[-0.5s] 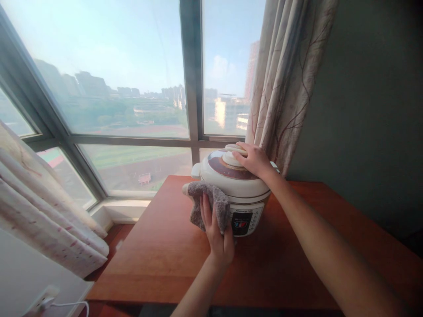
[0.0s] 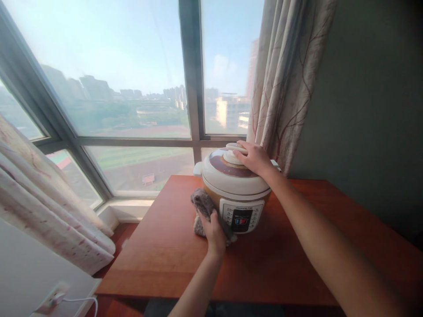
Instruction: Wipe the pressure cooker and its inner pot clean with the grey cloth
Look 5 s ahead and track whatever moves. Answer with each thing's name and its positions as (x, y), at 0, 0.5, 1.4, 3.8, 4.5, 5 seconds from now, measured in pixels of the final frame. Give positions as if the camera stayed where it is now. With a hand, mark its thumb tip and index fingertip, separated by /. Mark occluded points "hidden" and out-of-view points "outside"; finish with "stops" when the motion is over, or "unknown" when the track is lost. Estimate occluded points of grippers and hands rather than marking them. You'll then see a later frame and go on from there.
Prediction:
grey cloth: (203, 205) (198, 206) (250, 235) (262, 261) (272, 243) (298, 227)
right hand: (235, 151)/(236, 143) (236, 150)/(237, 144) (236, 150)/(238, 143) (244, 144)/(246, 138) (273, 255)/(277, 233) (298, 225)/(296, 224)

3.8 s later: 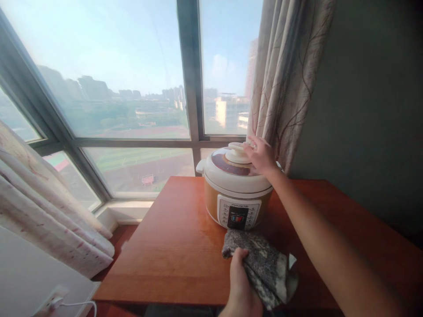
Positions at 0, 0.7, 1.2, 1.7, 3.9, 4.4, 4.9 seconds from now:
grey cloth: (263, 264) (274, 246) (299, 229) (258, 241) (278, 196) (259, 235) hidden
left hand: (248, 248)/(256, 242) (266, 238)/(277, 230) (210, 198)/(218, 196) (213, 188)/(207, 173) (204, 164)/(204, 159) stops
right hand: (244, 145)/(246, 138) (275, 259)/(278, 235) (299, 227)/(297, 226) (253, 238)/(254, 231) (275, 191)/(271, 186) (251, 232)/(258, 226) unknown

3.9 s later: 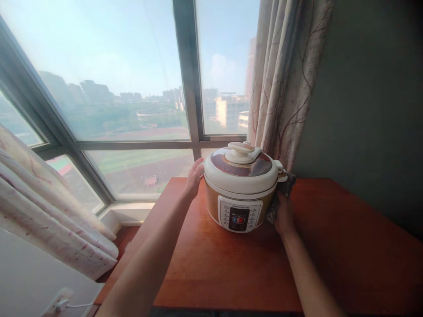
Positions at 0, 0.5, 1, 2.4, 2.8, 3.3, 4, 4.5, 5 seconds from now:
grey cloth: (281, 195) (262, 236) hidden (233, 206) (272, 167) (282, 167) (288, 172) (260, 181) (251, 192)
left hand: (204, 165)/(204, 160) (204, 166)/(204, 159) (204, 167)/(204, 159) (204, 165)/(204, 159) (204, 165)/(204, 159) (203, 165)/(204, 159) (202, 169)/(202, 163) (195, 176)/(197, 168) (194, 176)/(196, 168)
right hand: (277, 191)/(273, 185) (253, 233)/(261, 226) unknown

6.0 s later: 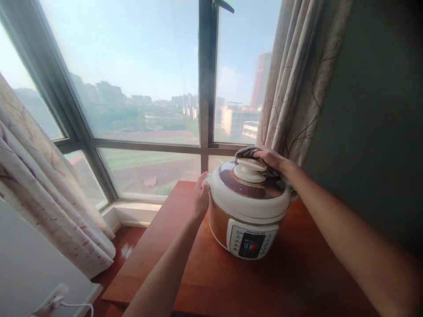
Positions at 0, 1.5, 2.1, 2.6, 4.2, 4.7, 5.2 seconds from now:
grey cloth: (254, 155) (232, 176) (268, 197) (292, 236) hidden (197, 168) (206, 168)
right hand: (249, 151)/(247, 151) (223, 203)/(211, 190) (272, 226)/(265, 197) (290, 250)/(291, 234) (241, 190)/(236, 167) (239, 161)/(243, 152) (238, 164)/(243, 152)

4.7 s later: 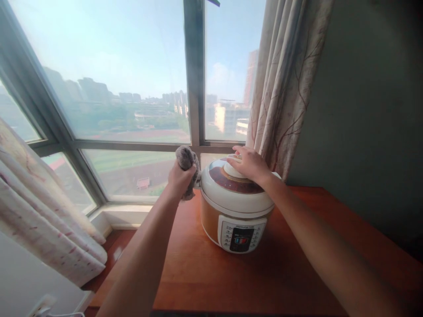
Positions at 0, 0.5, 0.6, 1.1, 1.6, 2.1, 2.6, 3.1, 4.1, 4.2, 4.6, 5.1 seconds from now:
grey cloth: (187, 167) (196, 167) (196, 167) (196, 165) (196, 165) (196, 165) (196, 164) (196, 164) (206, 157) (207, 165) stops
white and brown pressure cooker lid: (237, 181) (238, 183) (238, 183) (250, 165) (345, 186) (333, 242) (323, 249) stops
left hand: (194, 166)/(189, 160) (203, 172)/(196, 160) (204, 171)/(196, 160) (202, 173)/(196, 160) (200, 172)/(195, 162) (201, 172)/(195, 163) (200, 172)/(196, 163) (199, 172)/(196, 163) (202, 163)/(204, 157) (207, 168)/(208, 166) (210, 175)/(208, 169) (209, 173)/(209, 170)
right hand: (228, 159)/(232, 150) (228, 162)/(232, 150) (228, 162)/(232, 147) (242, 142)/(248, 123) (334, 156)/(344, 137) (322, 214)/(327, 202) (310, 222)/(317, 213) (304, 223)/(307, 214) (268, 181)/(268, 179) (268, 181)/(267, 179) (268, 180)/(267, 181) (271, 180)/(269, 172)

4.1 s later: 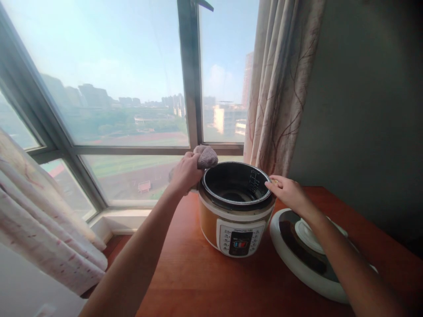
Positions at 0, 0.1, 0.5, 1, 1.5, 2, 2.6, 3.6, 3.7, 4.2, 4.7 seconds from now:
grey cloth: (203, 159) (204, 168) (207, 169) (207, 167) (209, 159) (211, 153) (211, 152) (203, 122) (199, 119) (182, 198) (190, 226)
gold and white pressure cooker body: (236, 227) (236, 227) (236, 227) (235, 224) (233, 206) (231, 194) stops
black-lined inner pot: (237, 184) (237, 184) (237, 184) (240, 183) (235, 172) (232, 165) (231, 163) (235, 143) (237, 142) (254, 246) (239, 264)
left hand: (199, 166)/(201, 160) (205, 170)/(206, 168) (208, 177)/(206, 171) (206, 175)/(207, 172) (209, 166)/(208, 163) (211, 160)/(210, 156) (211, 160)/(209, 157) (208, 128)/(205, 125) (204, 126)/(201, 123) (193, 199)/(194, 184) (196, 230)/(201, 214)
right hand: (266, 182)/(267, 179) (267, 182)/(266, 180) (266, 181)/(265, 182) (270, 181)/(267, 173) (262, 170)/(260, 165) (258, 163)/(256, 159) (252, 159)/(256, 160) (263, 138)/(261, 138) (267, 135)/(264, 135) (293, 206)/(283, 193) (275, 244)/(270, 232)

